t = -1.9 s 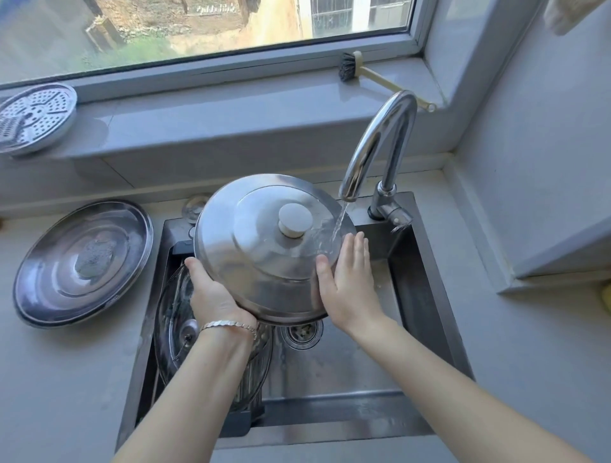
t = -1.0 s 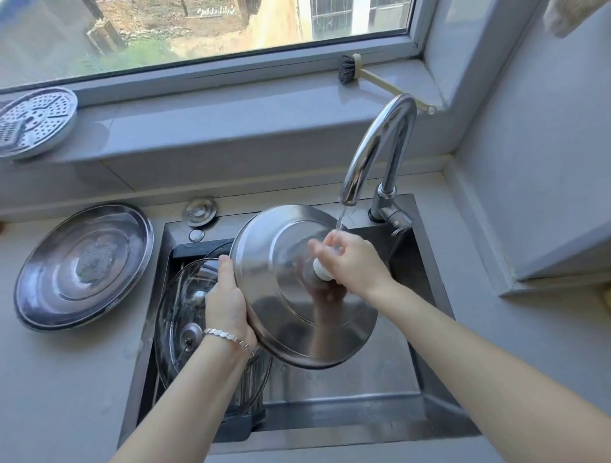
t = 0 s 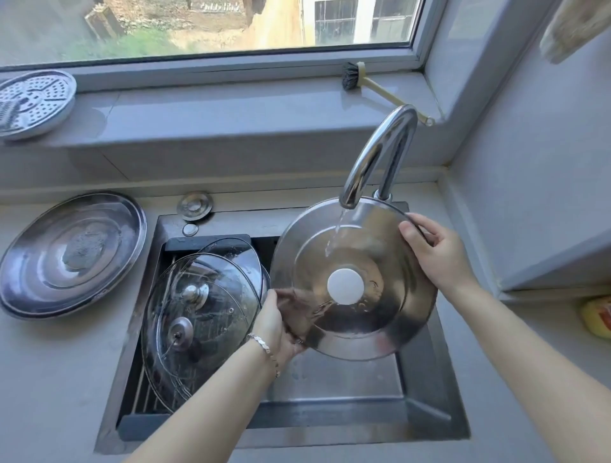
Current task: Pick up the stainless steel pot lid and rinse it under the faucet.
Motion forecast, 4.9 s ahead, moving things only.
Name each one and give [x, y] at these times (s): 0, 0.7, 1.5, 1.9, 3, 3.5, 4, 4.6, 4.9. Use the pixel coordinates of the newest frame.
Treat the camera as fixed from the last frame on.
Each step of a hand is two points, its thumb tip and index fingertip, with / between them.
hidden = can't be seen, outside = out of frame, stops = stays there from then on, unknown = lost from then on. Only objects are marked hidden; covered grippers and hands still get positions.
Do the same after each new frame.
steel pot lid with white knob: [352, 279] [283, 282] [338, 317] [347, 267] [335, 276] [348, 312] [294, 304] [296, 331] [308, 326]
left hand: [282, 286]/[302, 296] [243, 228]/[245, 244] [297, 279]/[305, 269] [262, 262]/[299, 263] [253, 269]/[270, 281] [376, 366]/[354, 366] [259, 272]/[274, 274] [261, 277]/[273, 291] [232, 297]/[243, 311]
right hand: [401, 223]/[400, 214] [349, 277]/[332, 286] [387, 285]/[365, 312] [433, 216]/[405, 215] [413, 243]/[403, 234] [397, 261]/[397, 270] [368, 246]/[359, 238] [319, 305]/[327, 311] [332, 297]/[338, 322]

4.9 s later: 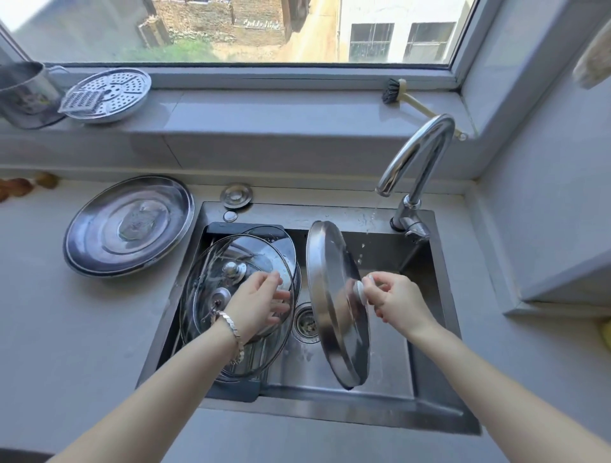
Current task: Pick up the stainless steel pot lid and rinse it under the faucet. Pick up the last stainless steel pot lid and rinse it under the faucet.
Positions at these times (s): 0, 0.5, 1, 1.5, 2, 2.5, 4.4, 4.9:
steel pot lid with white knob: [338, 304] [315, 323] [190, 253] [179, 256] [180, 256] [153, 250] [241, 239] [241, 239]
large steel pot lid with black knob: [130, 225] [130, 225] [130, 225] [130, 225] [130, 225] [127, 229] [337, 267] [333, 272]
left hand: [276, 268]/[284, 281] [240, 294]/[246, 298] [132, 276]/[136, 278] [124, 271]/[126, 271] [122, 279]/[129, 282] [108, 257]/[112, 257] [269, 232]/[275, 259] [264, 236]/[272, 263]
right hand: [362, 281]/[366, 303] [339, 285]/[346, 303] [208, 232]/[222, 233] [212, 244]/[207, 248] [191, 245]/[215, 230] [204, 237]/[206, 240] [413, 235]/[411, 245] [402, 233]/[423, 225]

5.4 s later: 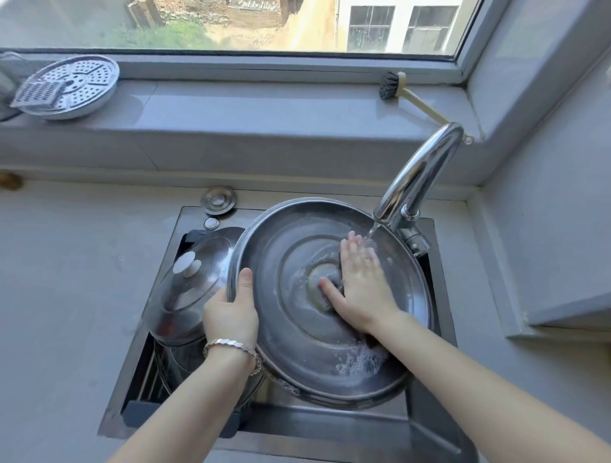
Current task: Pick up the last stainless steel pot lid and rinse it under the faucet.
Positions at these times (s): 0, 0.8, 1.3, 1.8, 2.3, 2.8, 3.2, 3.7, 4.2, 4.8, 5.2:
large steel pot lid with black knob: [327, 299] [321, 316] [306, 279] [299, 249] [306, 247] [319, 300] [333, 339] [341, 358] [328, 332] [383, 305] [383, 290]
left hand: [246, 264]/[257, 295] [242, 272]/[240, 315] [258, 233]/[254, 277] [224, 238]/[229, 283] [226, 247]/[238, 285] [245, 267]/[249, 308] [253, 294]/[247, 333] [263, 301]/[260, 335] [275, 258]/[264, 278] [288, 312]/[296, 330] [279, 279]/[301, 287]
right hand: [321, 281]/[339, 236] [288, 310]/[297, 260] [344, 325]/[365, 300] [331, 330]/[347, 283] [272, 357]/[299, 287] [345, 286]/[373, 257] [330, 296]/[348, 262] [288, 319]/[293, 276] [377, 325]/[364, 343] [444, 227]/[447, 228] [471, 256]/[469, 256]

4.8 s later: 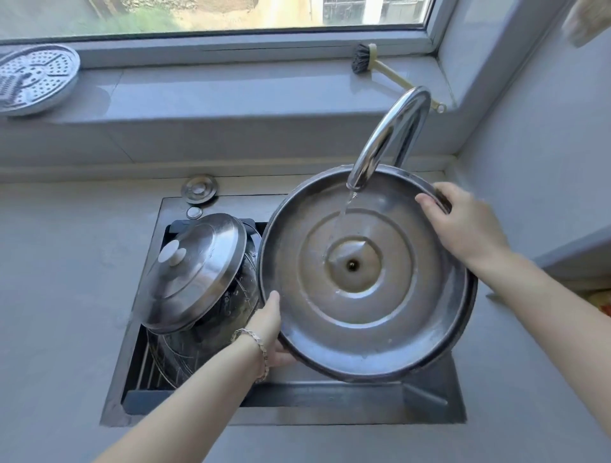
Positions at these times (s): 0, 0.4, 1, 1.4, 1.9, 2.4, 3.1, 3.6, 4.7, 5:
large steel pot lid with black knob: [364, 271] [363, 257] [301, 298] [370, 316] [390, 323] [344, 266] [318, 290] [325, 291] [331, 298] [327, 285]
left hand: [275, 289]/[286, 307] [263, 257]/[285, 263] [232, 232]/[219, 257] [274, 304]/[272, 312] [325, 320]/[314, 338] [334, 278]/[340, 292] [254, 248]/[277, 276] [261, 245]/[286, 279] [275, 260]/[292, 295] [286, 252]/[277, 297]
right hand: [419, 192]/[422, 194] [446, 219]/[446, 220] [361, 286]/[360, 309] [430, 265]/[456, 282] [457, 271]/[457, 270] [357, 229]/[354, 253] [286, 220]/[308, 201] [285, 227]/[299, 202] [280, 272]/[290, 231] [355, 196]/[355, 211]

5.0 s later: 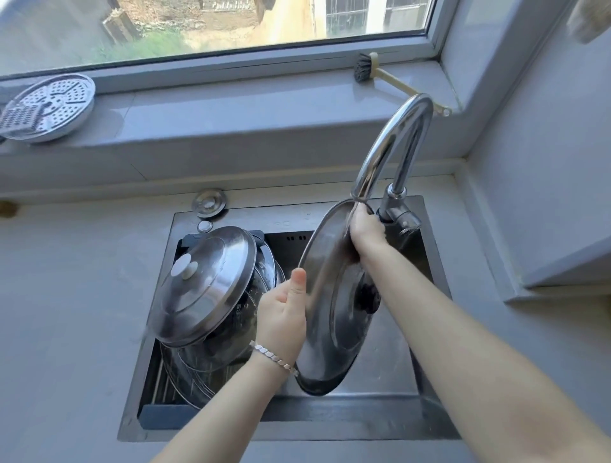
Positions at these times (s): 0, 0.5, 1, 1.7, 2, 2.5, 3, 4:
large steel pot lid with black knob: [336, 296] [292, 245] [303, 251] [334, 249] [342, 231] [305, 216] [303, 225] [322, 243]
left hand: [293, 265]/[284, 311] [205, 230]/[238, 254] [222, 243]/[247, 276] [277, 221]/[307, 232] [294, 217]/[324, 224] [244, 210]/[272, 212] [239, 216]/[269, 227] [256, 226]/[287, 236]
right hand: [362, 204]/[363, 219] [323, 281]/[337, 249] [348, 253]/[373, 251] [336, 312]/[318, 285] [304, 256]/[299, 217] [339, 293]/[337, 255] [385, 284]/[370, 290] [387, 219]/[400, 218]

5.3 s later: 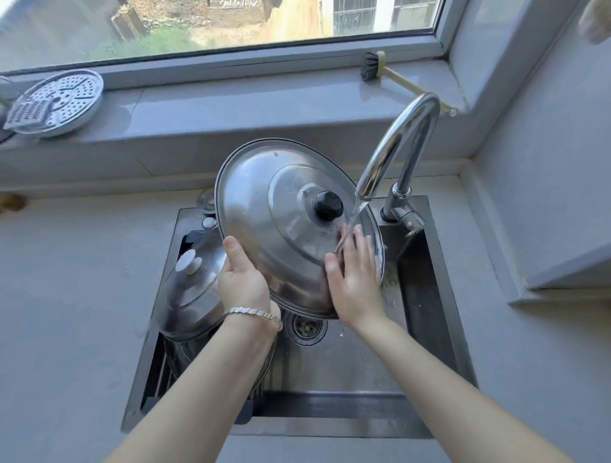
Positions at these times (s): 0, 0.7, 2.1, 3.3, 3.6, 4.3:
large steel pot lid with black knob: [299, 227] [310, 304] [316, 315] [311, 281] [306, 249] [288, 275]
left hand: [225, 232]/[254, 238] [234, 258]/[256, 276] [266, 251]/[264, 269] [225, 235]/[226, 261] [203, 237]/[212, 272] [207, 225]/[203, 256]
right hand: [332, 252]/[346, 221] [366, 269]/[357, 262] [364, 285]/[364, 284] [389, 283]/[382, 285] [420, 210]/[393, 238] [403, 243]/[397, 230]

